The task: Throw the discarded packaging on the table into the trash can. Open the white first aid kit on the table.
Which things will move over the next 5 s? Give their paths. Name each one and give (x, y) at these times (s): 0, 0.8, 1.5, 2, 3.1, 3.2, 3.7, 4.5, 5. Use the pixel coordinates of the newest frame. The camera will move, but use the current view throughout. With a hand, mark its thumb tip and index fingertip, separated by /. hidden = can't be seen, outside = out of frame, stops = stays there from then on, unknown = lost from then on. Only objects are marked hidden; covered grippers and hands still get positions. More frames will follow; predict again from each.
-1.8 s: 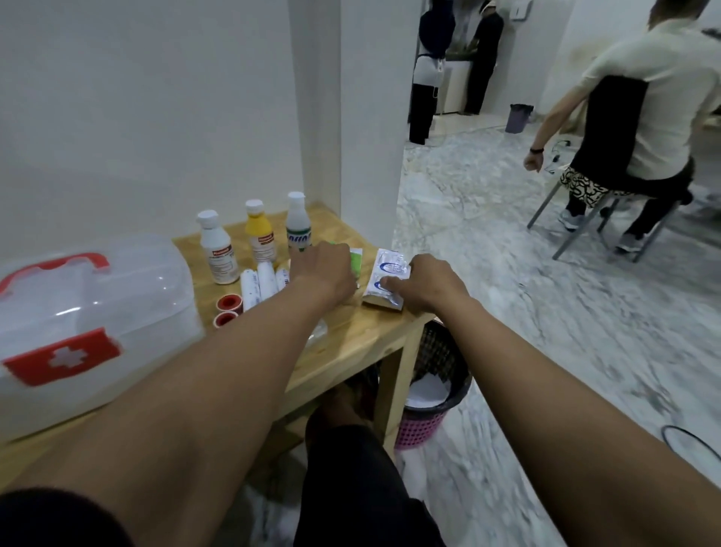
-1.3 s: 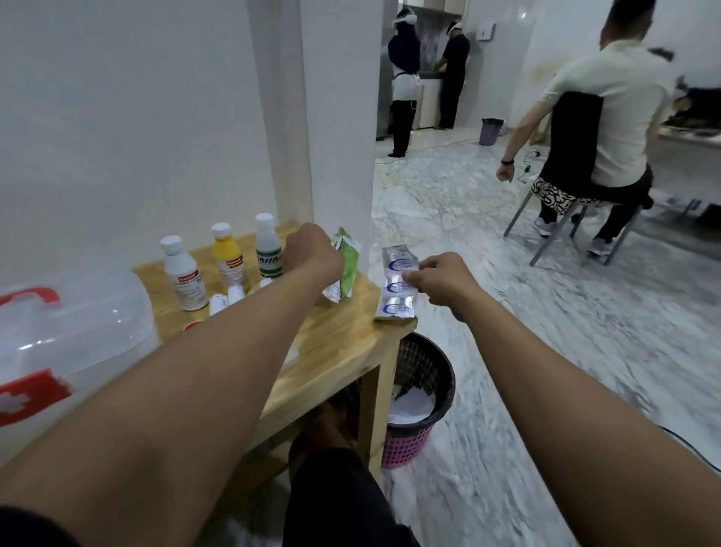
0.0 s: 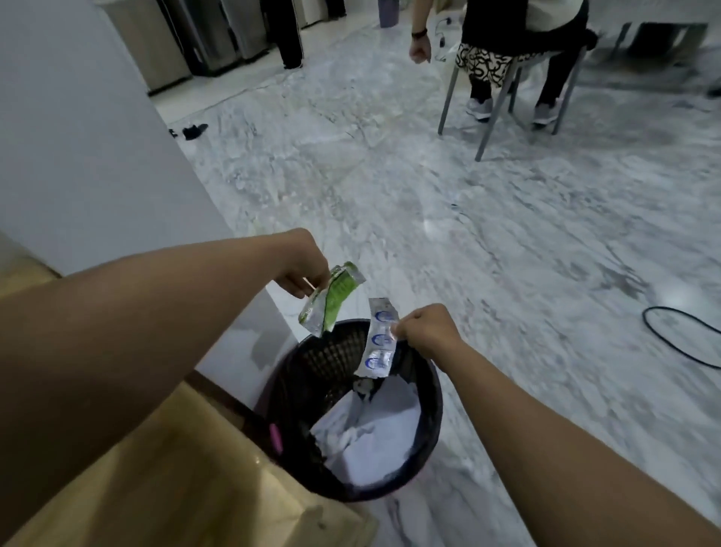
green and white wrapper: (331, 299) (331, 410) hidden hidden hidden hidden hidden hidden hidden
silver and blue pill strip: (380, 338) (399, 413) (399, 413) hidden hidden hidden hidden hidden hidden
left hand: (321, 287)/(318, 284) (331, 282)/(303, 282) outside unknown
right hand: (395, 333)/(402, 333) (394, 330)/(404, 340) (200, 209)/(241, 136) unknown

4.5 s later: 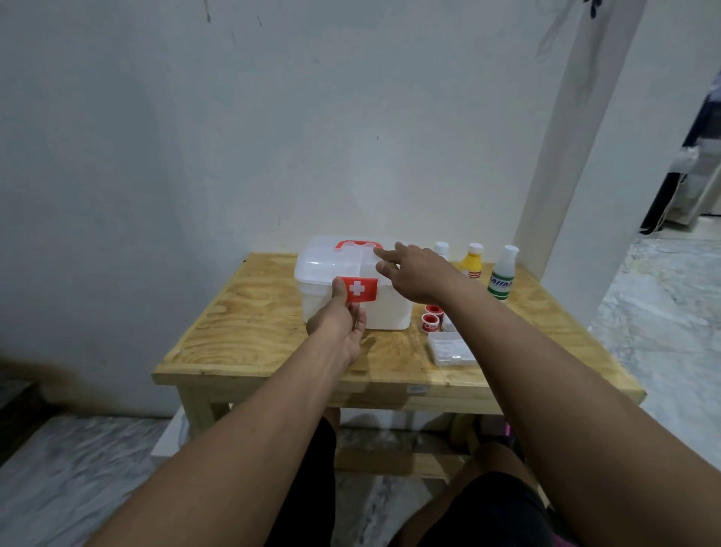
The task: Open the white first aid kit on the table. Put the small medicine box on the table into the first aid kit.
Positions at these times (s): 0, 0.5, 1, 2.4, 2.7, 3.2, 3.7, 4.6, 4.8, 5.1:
white first aid kit with clear lid and red latch: (355, 283) (353, 282) (353, 280) (355, 279) (357, 274) (356, 285) (356, 301) stops
left hand: (345, 277)/(345, 297) (345, 282)/(351, 296) (346, 278)/(350, 292) (299, 238)/(310, 221) (303, 198)/(312, 207) (313, 191)/(315, 205) (309, 251)/(302, 237) (319, 238)/(310, 247) (339, 234)/(328, 234) (378, 279)/(362, 255)
right hand: (383, 261)/(378, 245) (381, 262)/(375, 246) (383, 263)/(377, 242) (370, 218)/(376, 229) (375, 177)/(387, 203) (398, 227)/(427, 193) (401, 265)/(398, 266) (390, 253)/(398, 252) (399, 248)/(408, 240) (450, 278)/(440, 263)

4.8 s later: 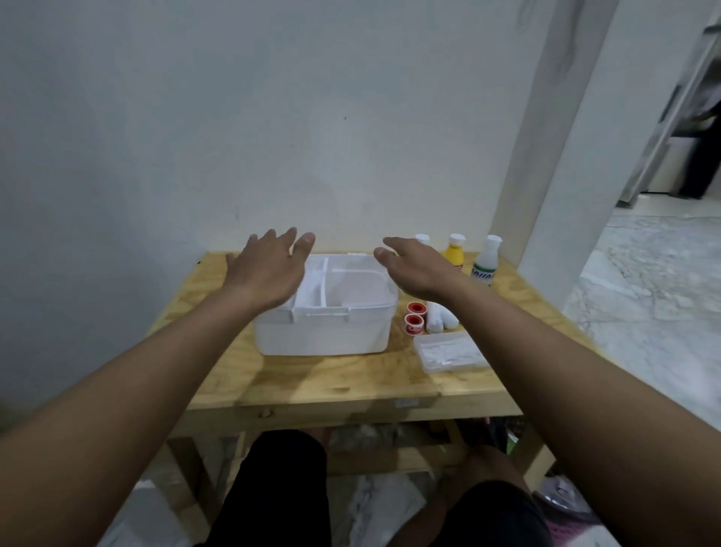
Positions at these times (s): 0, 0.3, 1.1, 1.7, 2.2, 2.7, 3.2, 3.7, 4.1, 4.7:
small clear plastic medicine box: (449, 351) (449, 351) (448, 360) (425, 282) (371, 258) (355, 286) hidden hidden hidden hidden
left hand: (309, 233)/(295, 231) (358, 284)/(337, 255) (363, 295)/(337, 268) (325, 258)/(305, 231) (309, 259)/(283, 249) (291, 267)/(289, 252) (287, 273)/(284, 253) (287, 275)/(285, 255) (286, 275)/(284, 255) (338, 253)/(330, 254)
right hand: (379, 245)/(387, 235) (438, 278)/(425, 261) (472, 374)/(449, 342) (423, 293)/(423, 252) (352, 257)/(387, 251) (335, 277)/(365, 264) (324, 304)/(344, 293) (327, 308)/(342, 295) (323, 309)/(336, 302) (399, 236)/(380, 237)

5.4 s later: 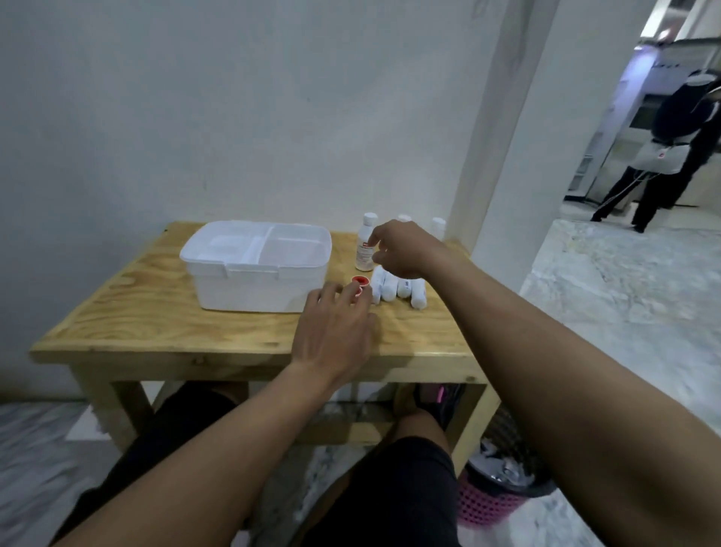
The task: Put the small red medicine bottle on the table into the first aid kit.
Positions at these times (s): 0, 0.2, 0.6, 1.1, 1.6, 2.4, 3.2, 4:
small red and white roll: (355, 294) (355, 294) (355, 291) (366, 290) (379, 288) (225, 216) (205, 244) (208, 256)
small red and white roll: (360, 282) (360, 282) (357, 280) (353, 279) (387, 257) (274, 217) (229, 241) (230, 242)
left hand: (366, 319)/(363, 298) (350, 328)/(355, 301) (348, 308)/(355, 288) (343, 312)/(355, 285) (387, 285)/(380, 282) (230, 218)/(222, 210) (202, 245)/(198, 238) (204, 254)/(196, 246)
right hand: (381, 253)/(368, 246) (369, 258)/(360, 256) (361, 277)/(357, 279) (356, 283)/(349, 276) (391, 262)/(386, 256) (273, 228)/(269, 208) (228, 246)/(221, 231) (228, 248)/(230, 237)

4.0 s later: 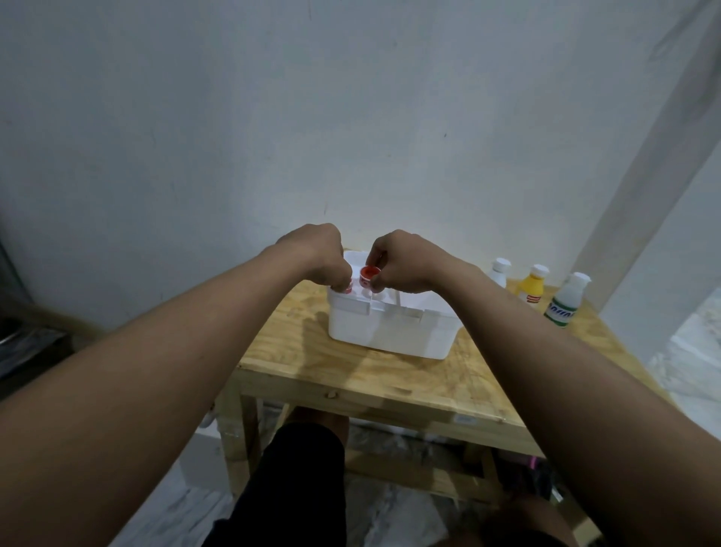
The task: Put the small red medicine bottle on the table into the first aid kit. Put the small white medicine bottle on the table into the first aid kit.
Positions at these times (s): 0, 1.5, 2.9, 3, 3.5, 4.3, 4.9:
white gauze roll: (560, 359) (560, 359) (560, 359) (560, 359) (560, 359) (582, 358) (616, 343)
short white gauze roll: (536, 347) (536, 347) (536, 347) (536, 347) (536, 347) (538, 350) (573, 311)
left hand: (347, 287)/(335, 276) (341, 281)/(340, 274) (529, 295)/(531, 280) (543, 311)/(545, 301) (547, 325)/(550, 326) (549, 337)/(536, 326) (583, 306)/(556, 306)
right hand: (370, 284)/(370, 272) (365, 285)/(358, 271) (564, 308)/(542, 293) (576, 319)/(553, 302) (588, 345)/(556, 332) (562, 336)/(583, 352) (612, 347)/(617, 330)

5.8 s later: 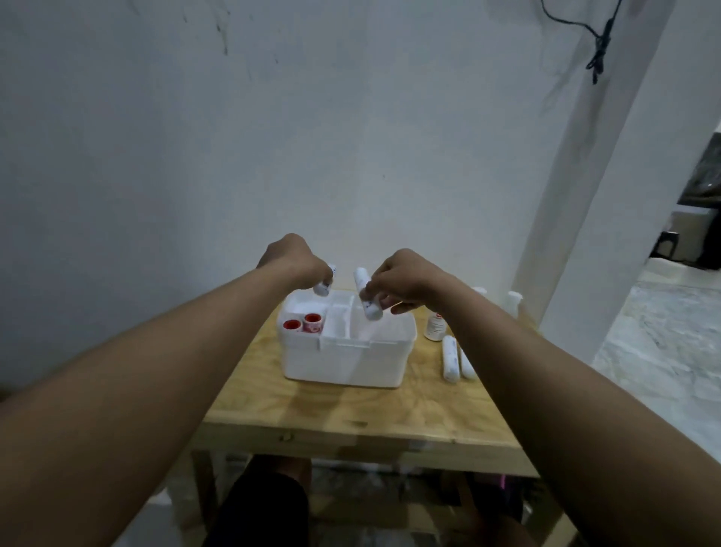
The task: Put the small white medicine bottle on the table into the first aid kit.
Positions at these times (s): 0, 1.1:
white gauze roll: (367, 293) (338, 313)
short white gauze roll: (324, 282) (322, 312)
left hand: (330, 286)/(317, 282) (309, 281)/(306, 283)

